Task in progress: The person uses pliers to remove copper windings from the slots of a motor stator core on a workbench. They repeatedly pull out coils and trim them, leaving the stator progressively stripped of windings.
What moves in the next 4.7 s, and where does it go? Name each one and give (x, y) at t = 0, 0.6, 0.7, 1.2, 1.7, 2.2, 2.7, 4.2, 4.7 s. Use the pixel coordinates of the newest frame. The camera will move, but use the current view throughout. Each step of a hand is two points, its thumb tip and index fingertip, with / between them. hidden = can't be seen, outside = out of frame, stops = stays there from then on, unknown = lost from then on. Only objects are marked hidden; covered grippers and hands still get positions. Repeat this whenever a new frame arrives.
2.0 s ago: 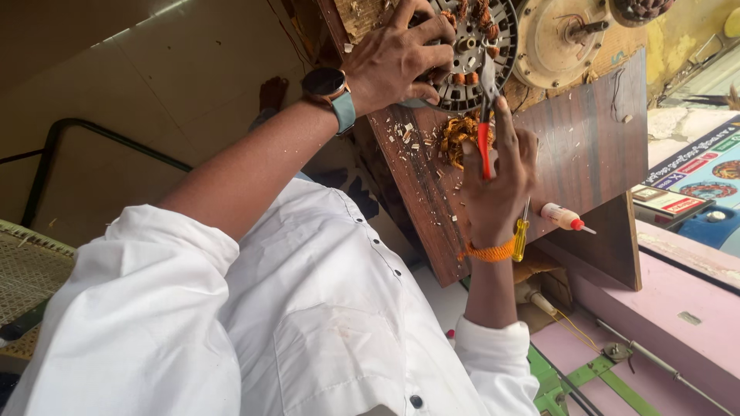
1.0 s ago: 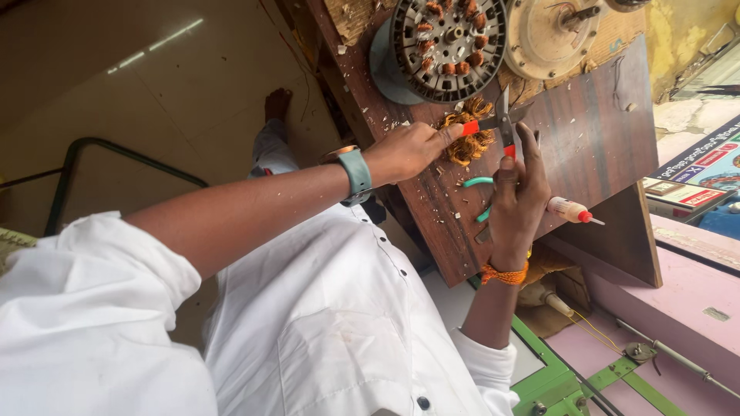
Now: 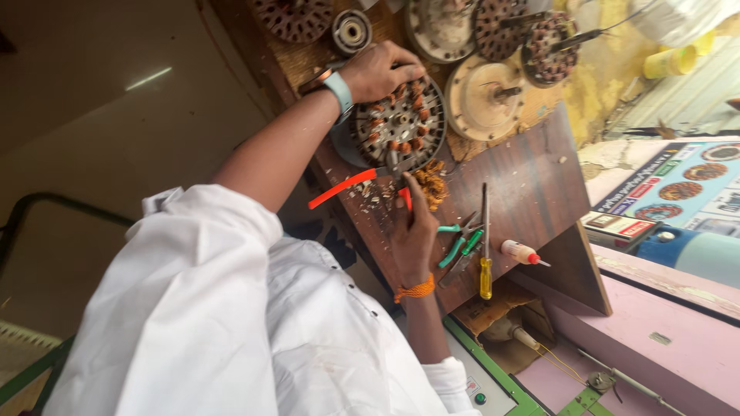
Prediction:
red-handled cutting pliers: (387, 176) (384, 189) (381, 192) (378, 193) (384, 195) (386, 195) (379, 200) (465, 236) (465, 236)
motor stator with copper windings: (399, 121) (396, 140) (396, 141) (394, 145) (396, 139) (396, 139) (399, 136) stops
left hand: (422, 70)/(420, 70) (424, 92)/(422, 91) (423, 98)/(422, 97) (422, 101)/(431, 94) (331, 187)/(330, 182) (346, 254)/(343, 254) (368, 166)/(378, 149) (389, 154)/(392, 143) (395, 189)/(432, 107)
right hand: (401, 196)/(409, 172) (397, 212)/(403, 187) (396, 211)/(402, 188) (390, 213)/(392, 194) (411, 233)/(403, 201) (397, 217)/(358, 216) (379, 219)/(352, 219) (437, 252)/(441, 242) (409, 275)/(408, 266)

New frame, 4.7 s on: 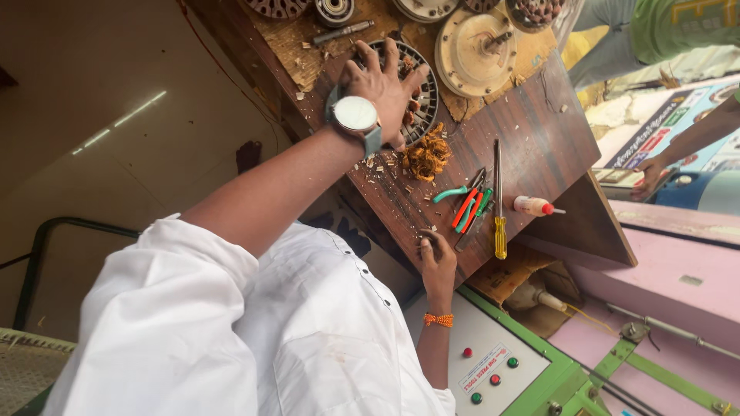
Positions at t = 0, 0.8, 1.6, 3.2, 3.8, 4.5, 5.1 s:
teal-handled long-nose pliers: (462, 192) (462, 192) (462, 192) (459, 197) (405, 160) (401, 162) (402, 156)
motor stator with copper windings: (395, 92) (391, 110) (405, 106) (392, 81) (396, 98) (397, 99) (396, 92)
left hand: (398, 151)/(424, 61) (449, 86)/(459, 3) (383, 58)/(382, 87) (377, 31)/(373, 34) (400, 42)/(412, 49) (400, 39)/(410, 19) (397, 34)/(405, 14)
right hand: (424, 240)/(422, 232) (515, 87)/(482, 91) (488, 237)/(479, 238) (464, 198)/(477, 189) (405, 167)/(422, 141) (391, 166)/(389, 158) (392, 163)/(397, 149)

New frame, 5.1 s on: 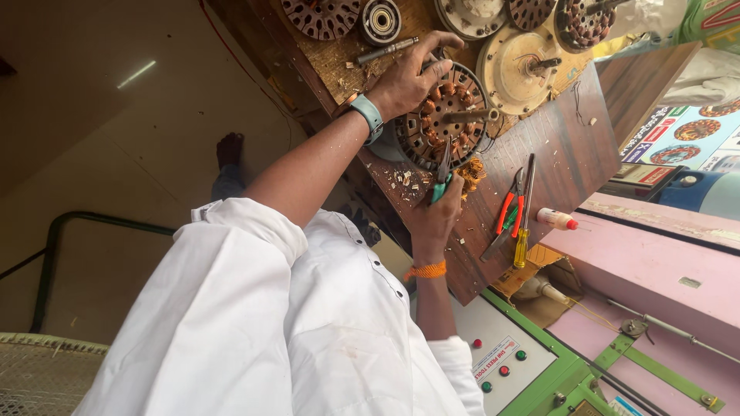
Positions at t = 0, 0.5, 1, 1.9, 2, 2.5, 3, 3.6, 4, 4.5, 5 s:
teal-handled long-nose pliers: (442, 180) (469, 218) (472, 203) (459, 187) (458, 185) (457, 188) (455, 176) (473, 200) (472, 204) (447, 194) (448, 180)
left hand: (448, 63)/(458, 42) (448, 57)/(454, 40) (430, 63)/(431, 42) (431, 67)/(435, 65) (432, 67)/(436, 65) (434, 70)/(438, 67) (429, 67)/(430, 67) (431, 68)/(435, 55) (425, 67)/(421, 59) (448, 63)/(444, 36) (452, 65)/(430, 18)
right hand: (433, 189)/(439, 176) (464, 210)/(457, 220) (481, 214)/(481, 200) (466, 198)/(475, 177) (470, 196)/(479, 175) (470, 199)/(475, 177) (456, 180)/(471, 160) (457, 193)/(460, 204) (490, 203)/(493, 192) (460, 201)/(468, 180) (448, 188)/(456, 172)

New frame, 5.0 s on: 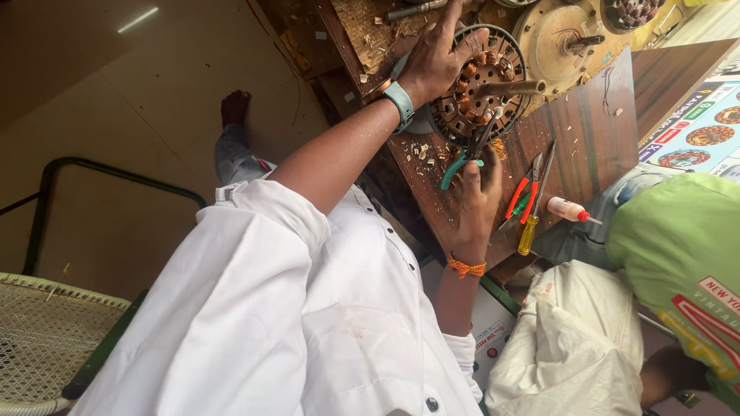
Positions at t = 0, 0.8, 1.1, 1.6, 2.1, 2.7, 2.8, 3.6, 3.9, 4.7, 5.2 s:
teal-handled long-nose pliers: (472, 155) (468, 188) (479, 176) (442, 155) (445, 145) (432, 165) (423, 162) (425, 205) (460, 193) (449, 157) (444, 154)
motor stator with copper windings: (478, 89) (469, 73) (471, 82) (465, 85) (463, 95) (461, 105) (457, 106) (460, 102) (461, 91) (470, 86) (469, 88)
left hand: (491, 30)/outside (460, 23)/outside outside/(467, 16) (501, 20)/(502, 5) (495, 43)/(503, 45) (497, 46)/(501, 51) (494, 51)/(499, 51) (494, 45)/(495, 48) (498, 33)/(504, 36) (480, 27)/(485, 15) (479, 30)/(486, 10)
right hand: (471, 163)/(479, 148) (464, 179)/(462, 191) (498, 187)/(490, 180) (453, 171)/(467, 157) (450, 155)/(458, 149) (412, 162)/(402, 163) (408, 158)/(414, 162) (421, 194)/(411, 201) (469, 199)/(463, 192) (448, 160)/(466, 151) (431, 151)/(423, 157)

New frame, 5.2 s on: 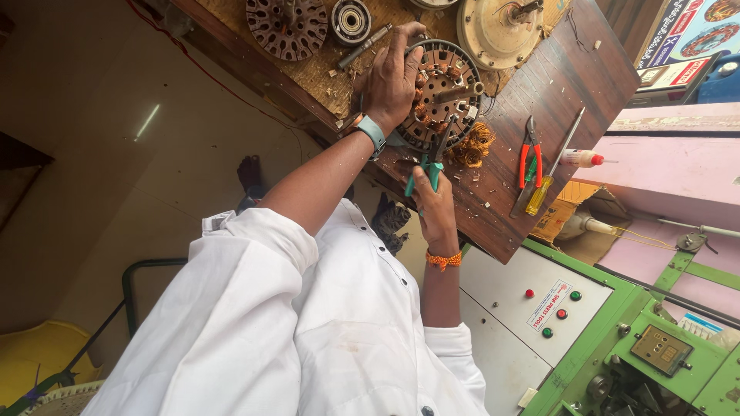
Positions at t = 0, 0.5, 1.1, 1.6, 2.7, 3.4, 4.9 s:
teal-handled long-nose pliers: (431, 163) (462, 180) (484, 251) (477, 261) (426, 173) (433, 175) (430, 165)
left hand: (419, 49)/(418, 30) (418, 46)/(415, 20) (350, 20)/(368, 48) (366, 22)/(371, 55) (414, 61)/(404, 32) (409, 83)/(410, 59) (408, 86)/(412, 63)
right hand: (418, 166)/(415, 172) (456, 171)/(456, 180) (501, 258)/(487, 270) (487, 274)/(478, 289) (442, 181)/(433, 160) (443, 186)/(443, 166) (418, 168)/(424, 163)

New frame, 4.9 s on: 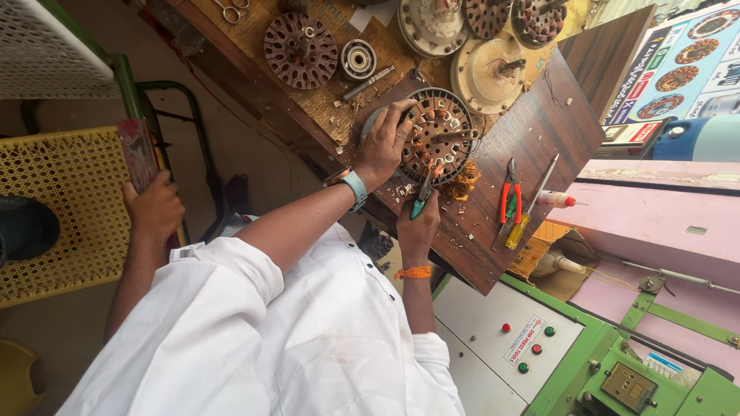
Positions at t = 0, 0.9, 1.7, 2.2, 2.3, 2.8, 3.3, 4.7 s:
teal-handled long-nose pliers: (423, 194) (448, 234) (466, 247) (471, 247) (470, 247) (462, 250) (462, 253) (444, 193)
left hand: (409, 121)/(413, 101) (323, 89)/(320, 81) (290, 88)/(316, 114) (292, 106)/(313, 131) (295, 105)/(317, 130) (347, 70)/(374, 98) (435, 93)/(422, 87) (422, 117)/(424, 91)
right hand: (412, 197)/(418, 192) (465, 237)/(455, 237) (482, 263)/(473, 275) (484, 266)/(477, 274) (482, 265)/(474, 277) (476, 267)/(466, 276) (476, 270)/(466, 276) (454, 195)/(456, 186)

